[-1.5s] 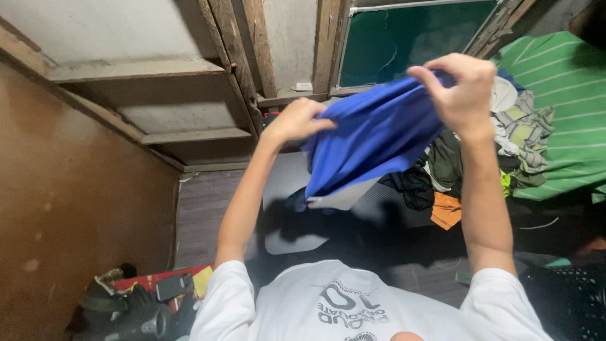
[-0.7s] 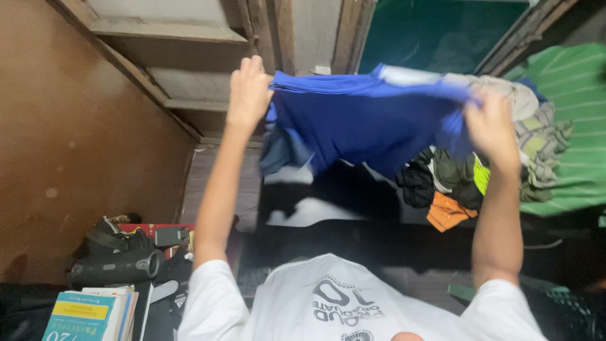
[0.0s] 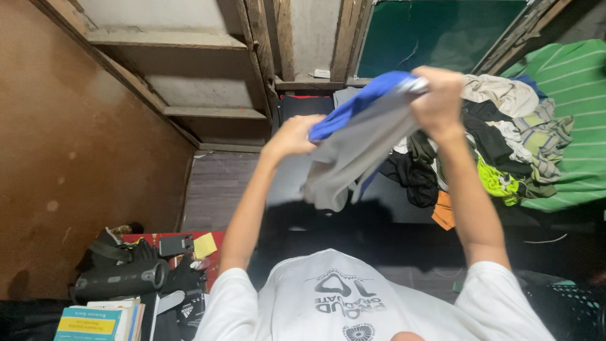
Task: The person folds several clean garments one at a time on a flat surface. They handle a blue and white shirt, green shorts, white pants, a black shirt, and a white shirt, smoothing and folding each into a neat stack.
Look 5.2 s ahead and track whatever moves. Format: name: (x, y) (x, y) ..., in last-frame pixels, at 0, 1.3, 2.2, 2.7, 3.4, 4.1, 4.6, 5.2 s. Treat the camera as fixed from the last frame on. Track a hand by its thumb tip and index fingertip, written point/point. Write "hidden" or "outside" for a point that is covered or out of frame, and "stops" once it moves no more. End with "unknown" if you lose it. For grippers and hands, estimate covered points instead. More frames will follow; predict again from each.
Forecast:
blue and white shirt: (362, 137) (344, 175) (333, 179) (334, 177) (330, 174) (336, 177) (349, 183) (352, 176)
left hand: (323, 144)/(331, 118) (294, 128)/(288, 128) (270, 167)/(264, 168) (271, 180)/(266, 183) (274, 181)/(272, 183) (297, 196)/(304, 183) (379, 157)/(379, 151) (408, 140)/(404, 146)
right hand: (416, 85)/(410, 79) (390, 148)/(402, 139) (302, 153)/(294, 141) (281, 148)/(284, 145) (278, 151)/(271, 148) (304, 144)/(308, 143) (404, 168)/(410, 176) (402, 170)/(407, 167)

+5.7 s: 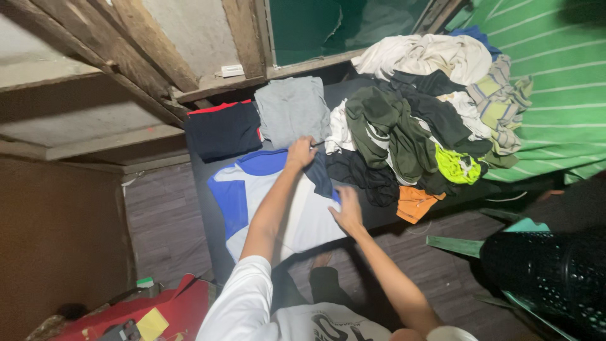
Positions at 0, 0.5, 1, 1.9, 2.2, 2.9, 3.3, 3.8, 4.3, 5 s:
blue and white shirt: (282, 204) (275, 203) (272, 203) (234, 218) (236, 220) (273, 212) (274, 202) (272, 198) (274, 208) (272, 205)
left hand: (316, 150)/(312, 144) (324, 150)/(318, 148) (318, 138)/(313, 143) (204, 179)/(191, 176) (212, 182)/(202, 176) (197, 217)/(186, 217) (227, 201)/(216, 189) (246, 224)/(229, 201) (250, 235)/(246, 216) (253, 206)/(246, 187)
right hand: (331, 208)/(336, 192) (331, 226)/(342, 223) (334, 246)/(338, 236) (267, 277)/(274, 271) (246, 270)/(260, 251) (317, 202)/(334, 191) (354, 175)/(358, 177) (344, 201)/(358, 201) (358, 193)/(366, 193) (334, 186)/(351, 186)

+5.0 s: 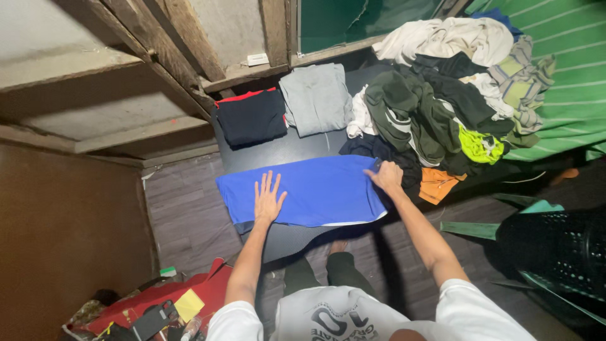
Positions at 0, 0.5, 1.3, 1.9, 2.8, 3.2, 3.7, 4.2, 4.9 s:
blue and white shirt: (305, 191) (306, 187) (311, 197) (315, 196) (262, 205) (267, 208) (269, 211) (269, 209) (263, 209)
left hand: (286, 192)/(279, 173) (287, 198)/(277, 181) (278, 229)/(275, 217) (281, 232)/(274, 215) (233, 215)/(238, 210) (249, 235)/(232, 225) (238, 202)/(232, 194) (241, 203)/(223, 202) (213, 221)/(217, 225)
right hand: (366, 171)/(383, 171) (380, 183)/(389, 182) (382, 168)/(390, 169) (386, 198)/(399, 199) (272, 221)/(275, 209) (300, 227)/(311, 217) (299, 185)/(298, 177) (295, 178)/(304, 170) (286, 223)/(286, 217)

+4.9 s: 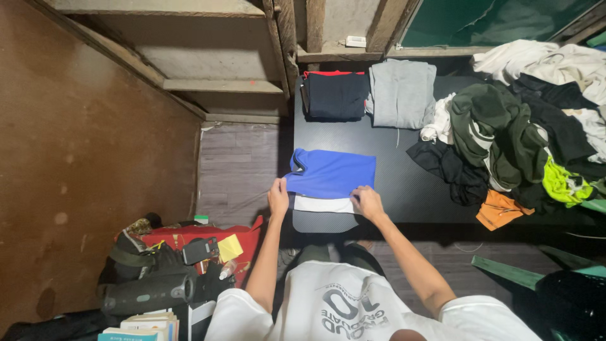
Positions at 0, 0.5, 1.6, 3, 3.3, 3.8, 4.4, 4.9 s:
blue and white shirt: (331, 180) (331, 181) (376, 180) (373, 190) (364, 114) (355, 72) (363, 84) (363, 84)
left hand: (284, 177)/(284, 182) (293, 191)/(283, 193) (369, 226)/(373, 201) (360, 177)/(341, 172) (342, 108)/(334, 103) (328, 81)/(315, 82) (467, 116)/(460, 130) (587, 115)/(581, 114)
right hand: (350, 199)/(351, 194) (368, 208)/(370, 199) (404, 226)/(400, 217) (385, 182)/(389, 186) (387, 111)/(389, 109) (389, 116)/(388, 116) (601, 125)/(605, 115) (532, 232)/(516, 227)

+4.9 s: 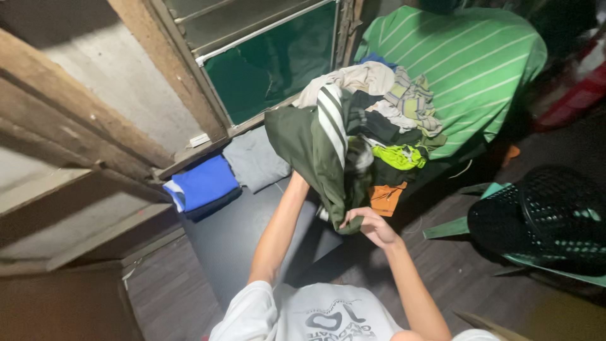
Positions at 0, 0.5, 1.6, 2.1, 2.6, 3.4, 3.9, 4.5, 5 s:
olive green pants with white side stripes: (317, 152) (327, 160) (258, 184) (220, 176) (225, 167) (271, 221) (267, 219) (249, 249) (235, 192)
left hand: (327, 130)/(332, 127) (326, 143)/(319, 123) (268, 234)/(219, 222) (57, 205)/(28, 193) unknown
right hand: (359, 220)/(351, 223) (344, 164)/(342, 137) (228, 184)/(246, 168) (267, 133)/(254, 127) (293, 109)/(275, 98) (273, 146)/(273, 141) (252, 186)/(247, 166) (270, 200)/(268, 185) (321, 260)/(314, 244)

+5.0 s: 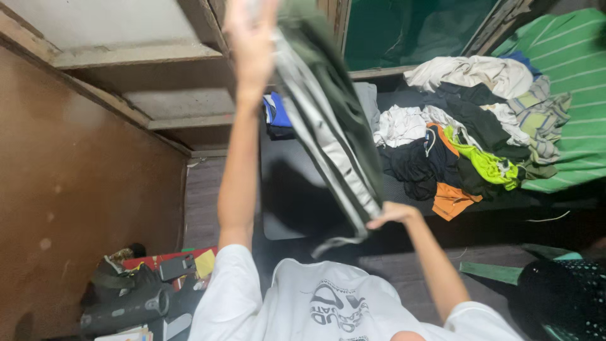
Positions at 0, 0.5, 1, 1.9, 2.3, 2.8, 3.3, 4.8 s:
olive green pants with white side stripes: (327, 128) (369, 175) (370, 177) (369, 186) (364, 186) (360, 184) (351, 182) (357, 182)
left hand: outside (255, 156)/(249, 158) (299, 182)/(293, 173) (300, 187)/(293, 179) (351, 164)/(351, 154) (396, 182)/(397, 175) (405, 186)/(413, 180) (428, 173)/(419, 168)
right hand: (370, 226)/(369, 210) (435, 185)/(438, 167) (464, 194)/(477, 184) (488, 207)/(486, 213) (486, 206)/(491, 211) (495, 218)/(500, 225) (476, 207)/(482, 209) (483, 217)/(490, 224)

